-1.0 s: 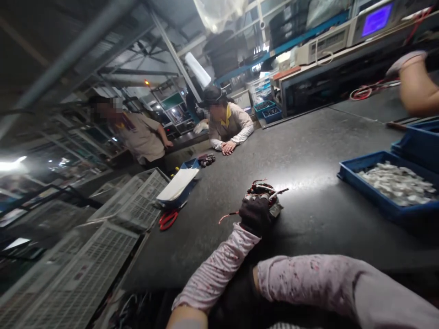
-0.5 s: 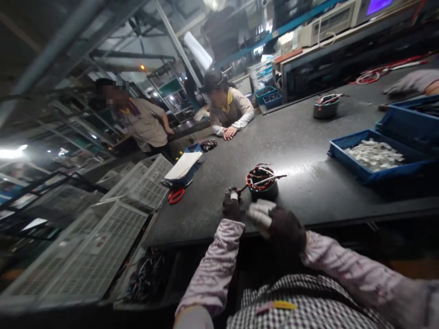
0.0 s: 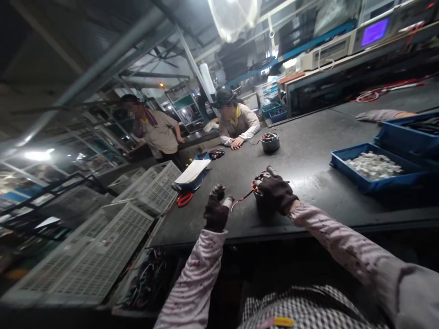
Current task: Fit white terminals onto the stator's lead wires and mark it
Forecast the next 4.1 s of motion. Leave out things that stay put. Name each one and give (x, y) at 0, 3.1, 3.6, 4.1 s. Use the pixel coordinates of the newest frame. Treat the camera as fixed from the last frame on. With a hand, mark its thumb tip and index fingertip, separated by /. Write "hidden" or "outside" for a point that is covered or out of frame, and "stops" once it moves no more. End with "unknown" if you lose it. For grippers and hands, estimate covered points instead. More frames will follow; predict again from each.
motor stator with copper windings and lead wires: (265, 189) (271, 192) (273, 195) (275, 197)
left hand: (231, 197)/(221, 187) (252, 182)/(257, 182) unknown
right hand: (260, 189)/(257, 187) (256, 188)/(258, 187) (253, 190)/(252, 192) (360, 158)/(368, 152)

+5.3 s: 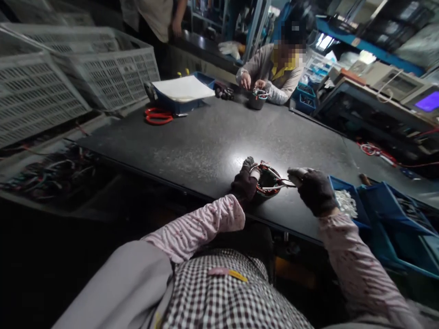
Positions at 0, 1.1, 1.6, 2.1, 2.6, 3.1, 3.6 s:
right hand: (291, 176)/(288, 172) (271, 188)/(263, 189) (262, 185)/(260, 188) (266, 184)/(265, 188) (278, 186)/(271, 181) (267, 189)/(266, 190) (271, 178)/(269, 178)

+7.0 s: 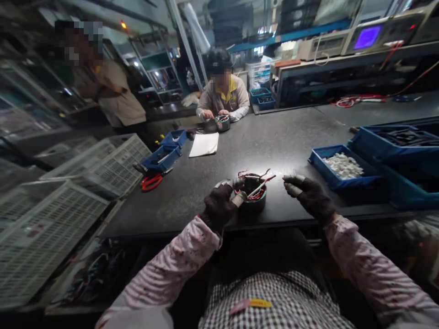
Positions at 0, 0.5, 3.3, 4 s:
left hand: (245, 192)/(244, 183) (269, 202)/(256, 191) (267, 201)/(256, 185) (267, 205)/(255, 198)
right hand: (284, 185)/(283, 181) (276, 177)/(273, 174) (259, 168)/(253, 165) (281, 183)/(282, 177)

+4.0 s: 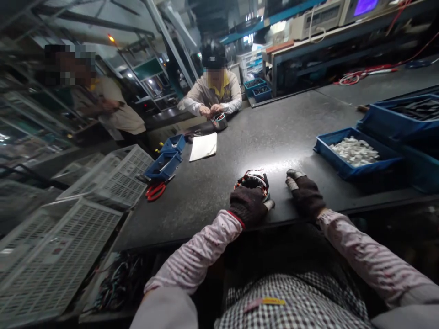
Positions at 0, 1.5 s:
motor stator with copper windings and lead wires: (253, 188) (225, 190)
left hand: (273, 205)/(260, 197) (206, 184)/(223, 180)
right hand: (286, 179)/(286, 172) (279, 187)/(276, 182)

